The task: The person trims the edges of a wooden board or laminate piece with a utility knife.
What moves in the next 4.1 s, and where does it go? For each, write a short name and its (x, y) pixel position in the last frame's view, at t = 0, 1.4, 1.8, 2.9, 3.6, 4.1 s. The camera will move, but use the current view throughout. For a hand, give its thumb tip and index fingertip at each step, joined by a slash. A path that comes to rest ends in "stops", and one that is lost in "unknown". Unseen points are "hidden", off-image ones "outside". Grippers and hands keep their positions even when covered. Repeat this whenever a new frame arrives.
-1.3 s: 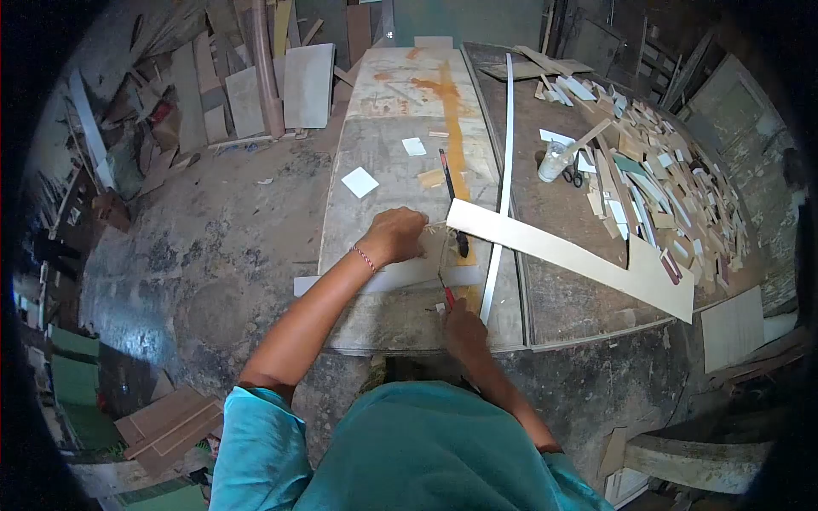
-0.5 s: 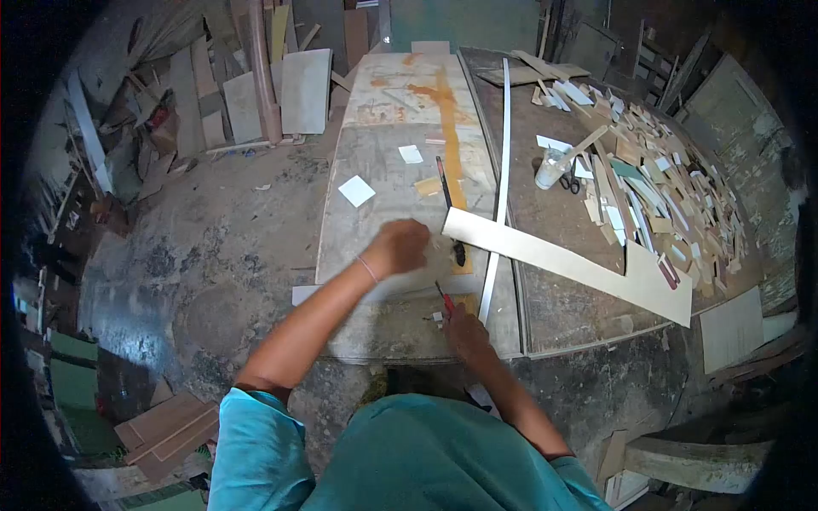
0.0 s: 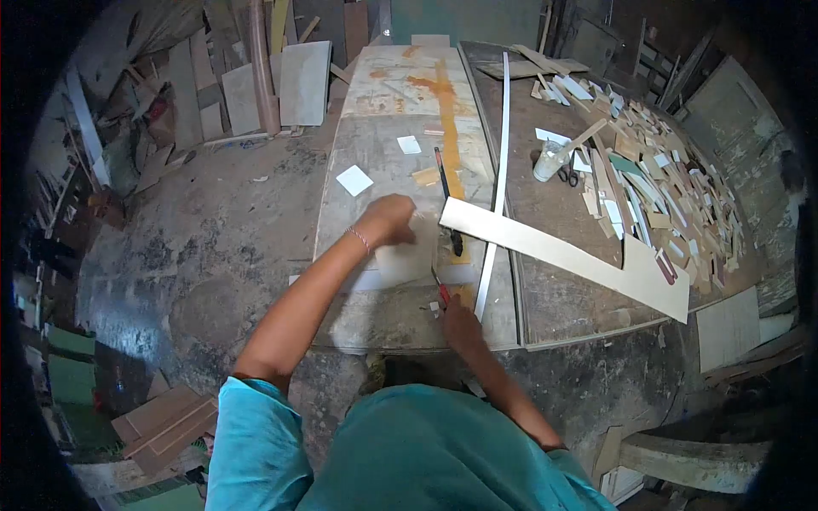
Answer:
left hand: (409, 240)/(399, 226) (420, 250)/(411, 235) (402, 231)/(389, 213) (403, 235)/(394, 220) (404, 235)/(390, 217) (407, 219)/(403, 212)

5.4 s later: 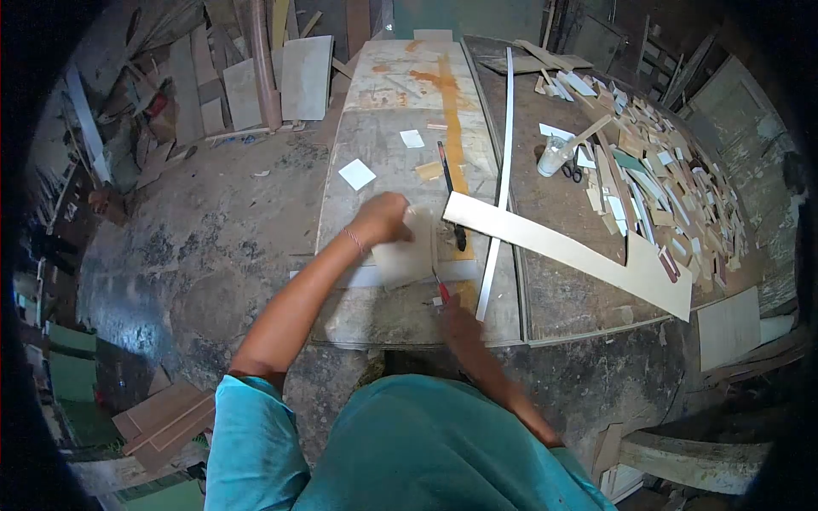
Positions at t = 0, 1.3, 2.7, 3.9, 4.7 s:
small rectangular wooden board: (403, 247) (395, 244) (388, 286) (394, 290) (395, 289)
red utility knife: (444, 293) (443, 290) (445, 294) (433, 353) (428, 343)
left hand: (403, 236)/(396, 225) (419, 280)/(405, 237) (378, 303)/(371, 298) (405, 305)/(388, 280) (404, 303)/(390, 279)
right hand: (444, 310)/(451, 305) (439, 309)/(453, 299) (437, 303)/(447, 294) (429, 367)/(443, 341) (430, 368)/(435, 335)

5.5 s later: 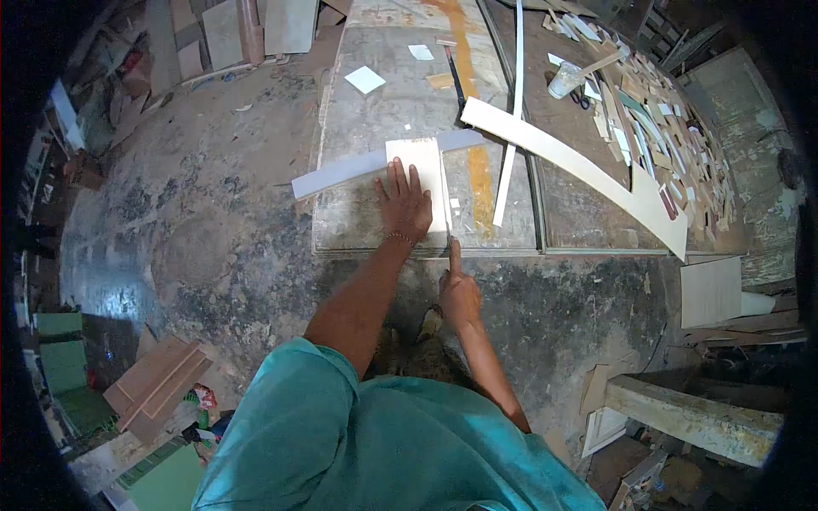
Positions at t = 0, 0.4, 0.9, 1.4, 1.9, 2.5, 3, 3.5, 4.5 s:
right hand: (450, 280)/(462, 241) (451, 293)/(465, 258) (448, 271)/(465, 236) (452, 268)/(464, 231) (448, 271)/(461, 237) (449, 295)/(468, 261) (451, 273)/(466, 238) (454, 262)/(465, 229) (450, 273)/(466, 238)

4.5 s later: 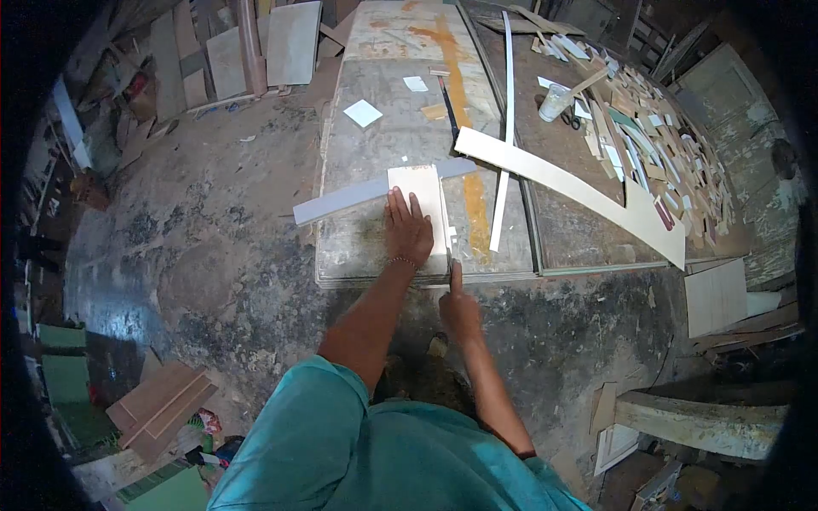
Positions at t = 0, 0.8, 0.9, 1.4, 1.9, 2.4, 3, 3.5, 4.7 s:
small rectangular wooden board: (418, 210) (417, 209) (417, 209) (418, 208) (417, 209) (423, 207) (447, 250) (440, 219) (423, 209)
right hand: (449, 299)/(463, 264) (446, 280)/(459, 256) (447, 277)/(460, 252) (448, 291)/(461, 258) (452, 282)/(459, 283) (454, 280)/(465, 280) (455, 271)/(462, 272) (460, 273)/(465, 273) (454, 280)/(463, 276)

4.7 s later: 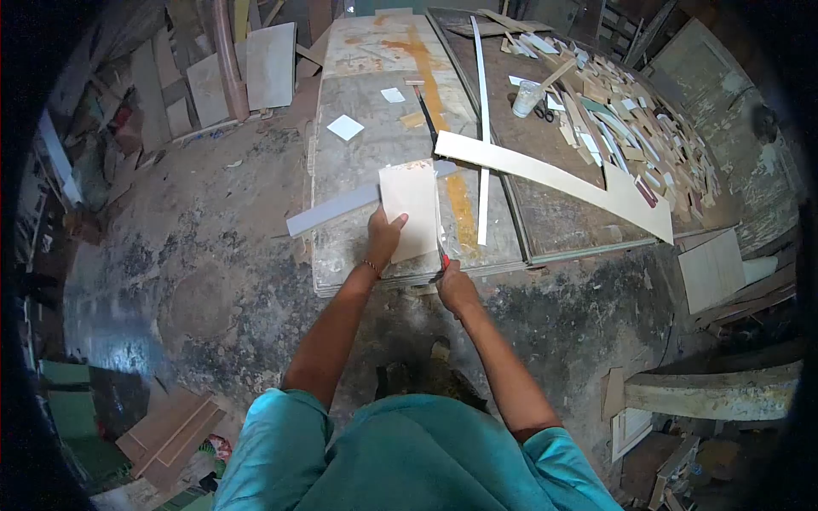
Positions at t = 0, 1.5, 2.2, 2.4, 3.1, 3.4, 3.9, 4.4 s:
small rectangular wooden board: (410, 211) (429, 242) (405, 211) (405, 209) (405, 222) stops
left hand: (403, 215)/(398, 205) (415, 253)/(411, 243) (397, 223)/(389, 213) (397, 223)/(389, 219) (416, 239)/(400, 217) (420, 242)/(411, 217) stops
right hand: (447, 276)/(455, 271) (447, 269)/(452, 268) (441, 279)/(452, 271) (437, 283)/(450, 276) (437, 290)/(449, 287) (439, 285)/(449, 283) (443, 291)/(451, 287) (440, 292)/(451, 288)

